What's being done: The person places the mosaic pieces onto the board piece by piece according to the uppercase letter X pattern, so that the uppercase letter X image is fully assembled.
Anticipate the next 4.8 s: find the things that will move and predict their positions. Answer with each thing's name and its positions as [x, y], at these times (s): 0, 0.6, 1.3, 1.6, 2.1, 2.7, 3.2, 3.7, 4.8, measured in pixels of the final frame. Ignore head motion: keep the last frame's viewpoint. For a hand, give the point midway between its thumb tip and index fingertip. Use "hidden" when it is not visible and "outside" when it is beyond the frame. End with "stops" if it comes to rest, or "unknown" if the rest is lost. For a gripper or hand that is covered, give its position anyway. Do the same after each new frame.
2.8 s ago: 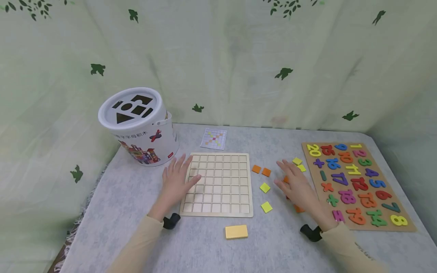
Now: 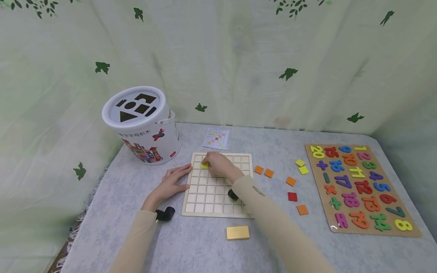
orange square tile: [268, 173] [269, 173] [269, 173] [267, 170] [244, 166] [237, 165] stops
yellow square tile: [300, 162] [300, 162] [300, 162] [300, 162] [300, 162] [300, 162] [300, 163] [299, 164] [231, 166]
right hand: [200, 164] [244, 163] [264, 174] [261, 170] [239, 165] [233, 165] [267, 159] [292, 163] [223, 166]

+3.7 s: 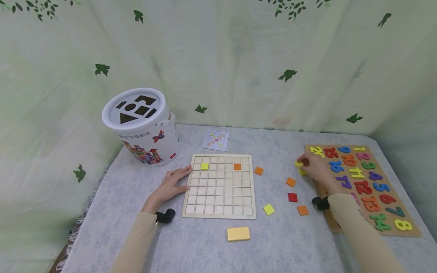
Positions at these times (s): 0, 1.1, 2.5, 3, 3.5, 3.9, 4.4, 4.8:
yellow square tile: [299, 165] [231, 167] [212, 173] stops
orange square tile: [259, 171] [259, 171] [259, 171] [258, 171] [240, 170] [229, 174] stops
right hand: [292, 164] [223, 168] [248, 165] [252, 170] [233, 171] [225, 173] [215, 174] [210, 177]

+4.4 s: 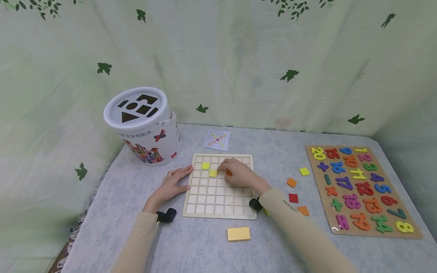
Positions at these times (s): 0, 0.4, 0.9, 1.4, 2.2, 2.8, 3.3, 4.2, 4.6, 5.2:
red square tile: [293, 198] [293, 198] [293, 198] [293, 198] [272, 187] [233, 178] [221, 182] stops
right hand: [216, 174] [210, 176] [246, 170] [283, 189] [265, 188] [225, 180] [214, 182] [264, 180] [284, 183] [282, 182]

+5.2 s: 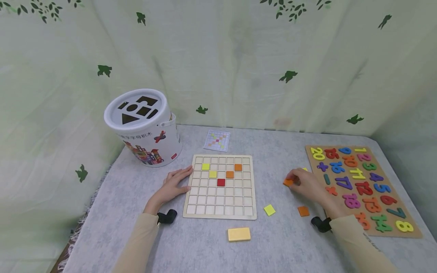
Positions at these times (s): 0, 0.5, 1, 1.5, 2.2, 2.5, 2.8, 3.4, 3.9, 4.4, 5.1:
orange square tile: [288, 182] [254, 180] [220, 186] [212, 190] stops
yellow square tile: [305, 169] [305, 169] [305, 169] [305, 169] [305, 169] [304, 170] [304, 171] [280, 172] [238, 184] [230, 191] [229, 191]
right hand: [281, 183] [247, 181] [213, 186] [205, 191] [227, 179] [273, 170] [293, 172] [272, 173] [231, 186] [224, 192] [243, 189]

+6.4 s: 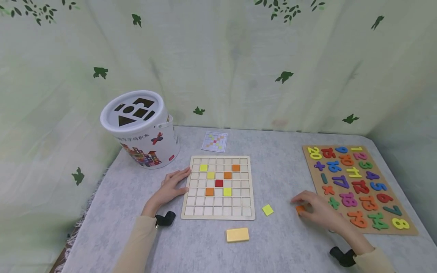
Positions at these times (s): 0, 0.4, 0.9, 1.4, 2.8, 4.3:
orange square tile: [300, 210] [299, 210] [258, 197] [212, 193] [200, 201] [200, 201]
yellow square tile: [268, 210] [268, 210] [268, 210] [268, 210] [268, 210] [238, 201]
right hand: [287, 207] [289, 210] [250, 199] [205, 195] [228, 191] [232, 202]

